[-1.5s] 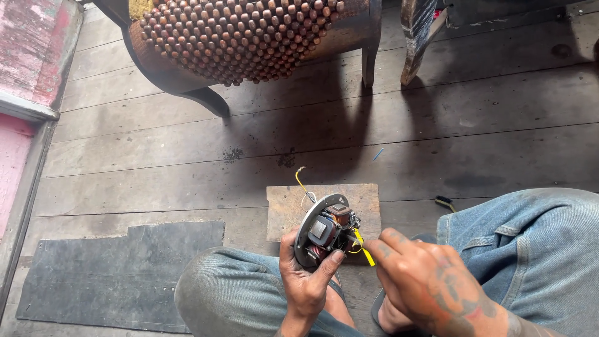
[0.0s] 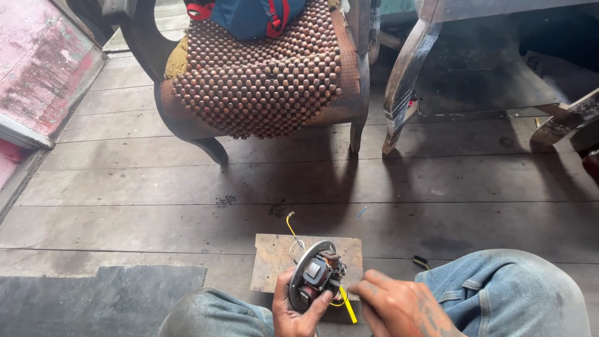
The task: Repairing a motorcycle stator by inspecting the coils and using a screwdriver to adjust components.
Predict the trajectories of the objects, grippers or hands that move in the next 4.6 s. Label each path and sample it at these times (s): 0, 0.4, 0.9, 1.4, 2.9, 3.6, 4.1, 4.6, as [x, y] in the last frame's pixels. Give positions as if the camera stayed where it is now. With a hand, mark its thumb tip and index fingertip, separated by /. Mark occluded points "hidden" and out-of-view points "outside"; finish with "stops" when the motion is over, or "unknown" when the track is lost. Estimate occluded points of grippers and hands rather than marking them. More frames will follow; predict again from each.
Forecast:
blue-handled screwdriver: hidden hidden [351, 299] hidden [355, 300] [361, 289] [362, 293] [364, 296]

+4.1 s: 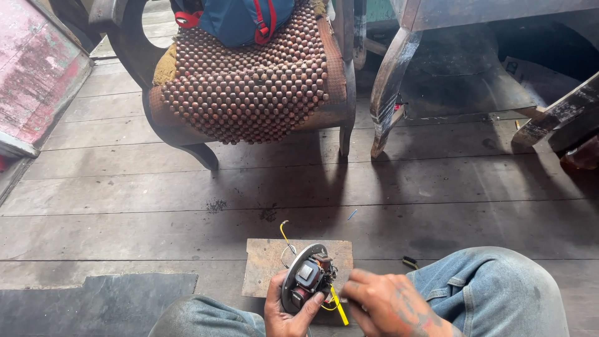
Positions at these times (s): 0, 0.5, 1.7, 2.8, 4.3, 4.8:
round stator plate with copper coils: [308, 278] [308, 280] [308, 280] [305, 277] [342, 273] [342, 268]
blue-handled screwdriver: [351, 293] [353, 296] hidden [428, 208] [428, 256] [390, 199]
left hand: [322, 297]/[303, 275] [323, 297]/[303, 275] [324, 299]/[301, 276] [291, 283]/[286, 265] [332, 285]/[330, 267] [317, 256]/[348, 249]
right hand: [349, 301]/[347, 298] [350, 298]/[350, 295] [342, 303]/[342, 299] [430, 209]/[423, 202] [427, 272]/[422, 234] [392, 209]/[394, 195]

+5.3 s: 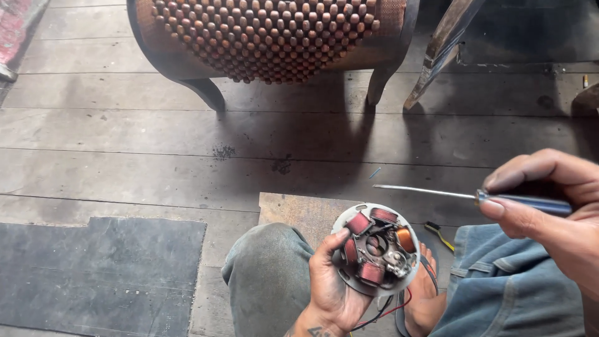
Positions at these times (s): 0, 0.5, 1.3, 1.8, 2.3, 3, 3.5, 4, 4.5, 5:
round stator plate with copper coils: [375, 249] [400, 272] [401, 273] [402, 273] [403, 274] [399, 271] [402, 273] [402, 272] [401, 271] [398, 269]
blue-handled screwdriver: [475, 197] [480, 227] [447, 226] [446, 232] [445, 236] [435, 236] [435, 238] [439, 236] [442, 241] [437, 253]
left hand: [347, 230]/[376, 218] [364, 237]/[411, 236] [364, 232]/[417, 235] [365, 233]/[419, 236] [368, 232]/[424, 234] [362, 232]/[407, 233] [366, 231]/[412, 235] [367, 231]/[412, 236] [367, 228]/[421, 234] [365, 227]/[420, 230]
right hand: [484, 207]/[494, 190] [503, 216]/[486, 212] [453, 215]/[442, 225] [455, 221]/[441, 232] [453, 225]/[439, 234] [437, 229]/[429, 234] [429, 240]/[430, 235] [434, 238]/[433, 238] [442, 243]/[436, 240] [438, 262]/[430, 251]

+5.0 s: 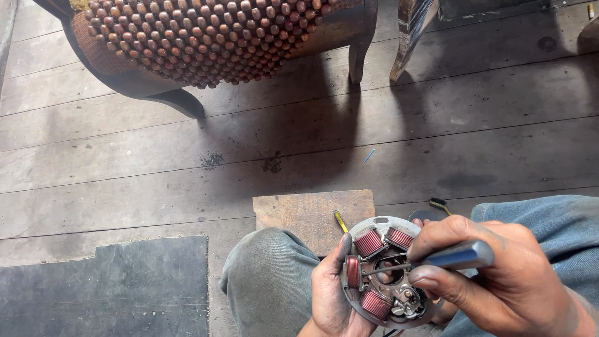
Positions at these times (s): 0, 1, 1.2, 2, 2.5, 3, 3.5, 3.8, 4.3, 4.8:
round stator plate with copper coils: [391, 272] [392, 268] [390, 266] [388, 266] [388, 267] [387, 266] [383, 264] [374, 258] [366, 254] [360, 255]
blue-handled screwdriver: [421, 263] [427, 273] [424, 281] [435, 289] [430, 285] [431, 286] [423, 285] [417, 293] [441, 286] [435, 285]
left hand: [350, 232]/[411, 225] [348, 231]/[407, 224] [349, 229]/[402, 221] [348, 231]/[392, 221] [348, 231]/[399, 226] [347, 233]/[391, 225] [342, 233]/[387, 225] [338, 240]/[377, 225] [324, 248]/[354, 227] [324, 261]/[331, 227]
right hand: [423, 275]/[415, 260] [429, 287]/[421, 274] [429, 302]/[415, 278] [438, 312]/[420, 283] [434, 303]/[419, 280] [432, 304]/[419, 280] [417, 310]/[423, 278] [412, 318]/[425, 297] [438, 308]/[434, 284] [435, 302]/[428, 281]

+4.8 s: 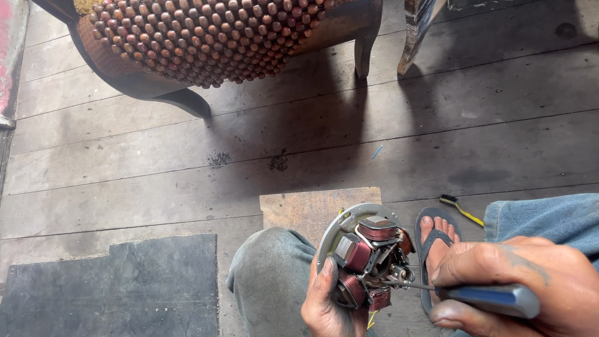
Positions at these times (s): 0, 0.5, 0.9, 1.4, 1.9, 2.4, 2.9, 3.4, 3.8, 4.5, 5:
blue-handled screwdriver: [442, 291] [446, 302] [445, 307] [435, 310] [437, 314] [435, 314] [433, 311] [436, 306] [434, 312] [437, 311] [444, 296]
left hand: [329, 263]/[336, 228] [333, 251]/[343, 218] [335, 250]/[346, 218] [335, 252]/[338, 222] [335, 249]/[346, 216] [337, 254]/[336, 224] [334, 253]/[335, 222] [335, 255]/[335, 224] [335, 255]/[335, 224] [337, 254]/[336, 226] [333, 249]/[349, 228]
right hand: [441, 309]/[435, 287] [438, 306]/[451, 306] [439, 306]/[451, 316] [438, 311]/[440, 319] [470, 324]/[443, 329] [443, 315]/[442, 328] [454, 311]/[448, 328] [447, 311]/[448, 326] [457, 314]/[448, 330] [449, 316]/[450, 330] [436, 303]/[447, 307]

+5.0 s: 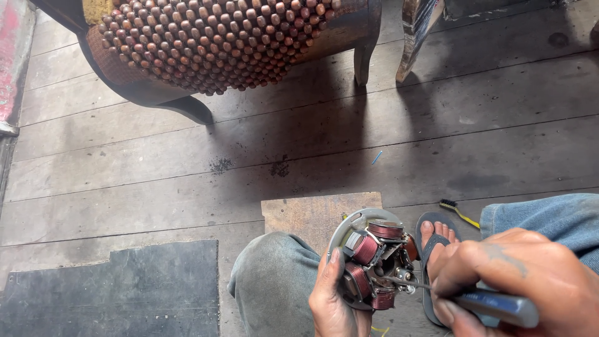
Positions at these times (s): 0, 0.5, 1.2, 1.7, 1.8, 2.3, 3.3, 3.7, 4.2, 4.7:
round stator plate with copper coils: [373, 259] [379, 260] [363, 253] [360, 250] [360, 249] [361, 253] [335, 248] [332, 247] [339, 248] [354, 253]
blue-handled screwdriver: [446, 293] [442, 277] [428, 284] [454, 293] [469, 294] [457, 321] [416, 285] [415, 297] [427, 301] [437, 299]
left hand: [336, 251]/[351, 231] [333, 240]/[368, 223] [322, 245]/[353, 225] [326, 243]/[343, 222] [324, 244]/[340, 221] [325, 253]/[338, 227] [295, 258]/[318, 228] [291, 257]/[317, 227] [301, 256]/[323, 229] [323, 257]/[332, 222]
right hand: [437, 299]/[448, 303] [432, 280]/[447, 282] [424, 300]/[439, 292] [449, 303]/[465, 307] [463, 305]/[479, 311] [451, 333]/[464, 331] [417, 280]/[408, 301] [405, 310]/[399, 302] [423, 323]/[409, 311] [434, 321]/[418, 312]

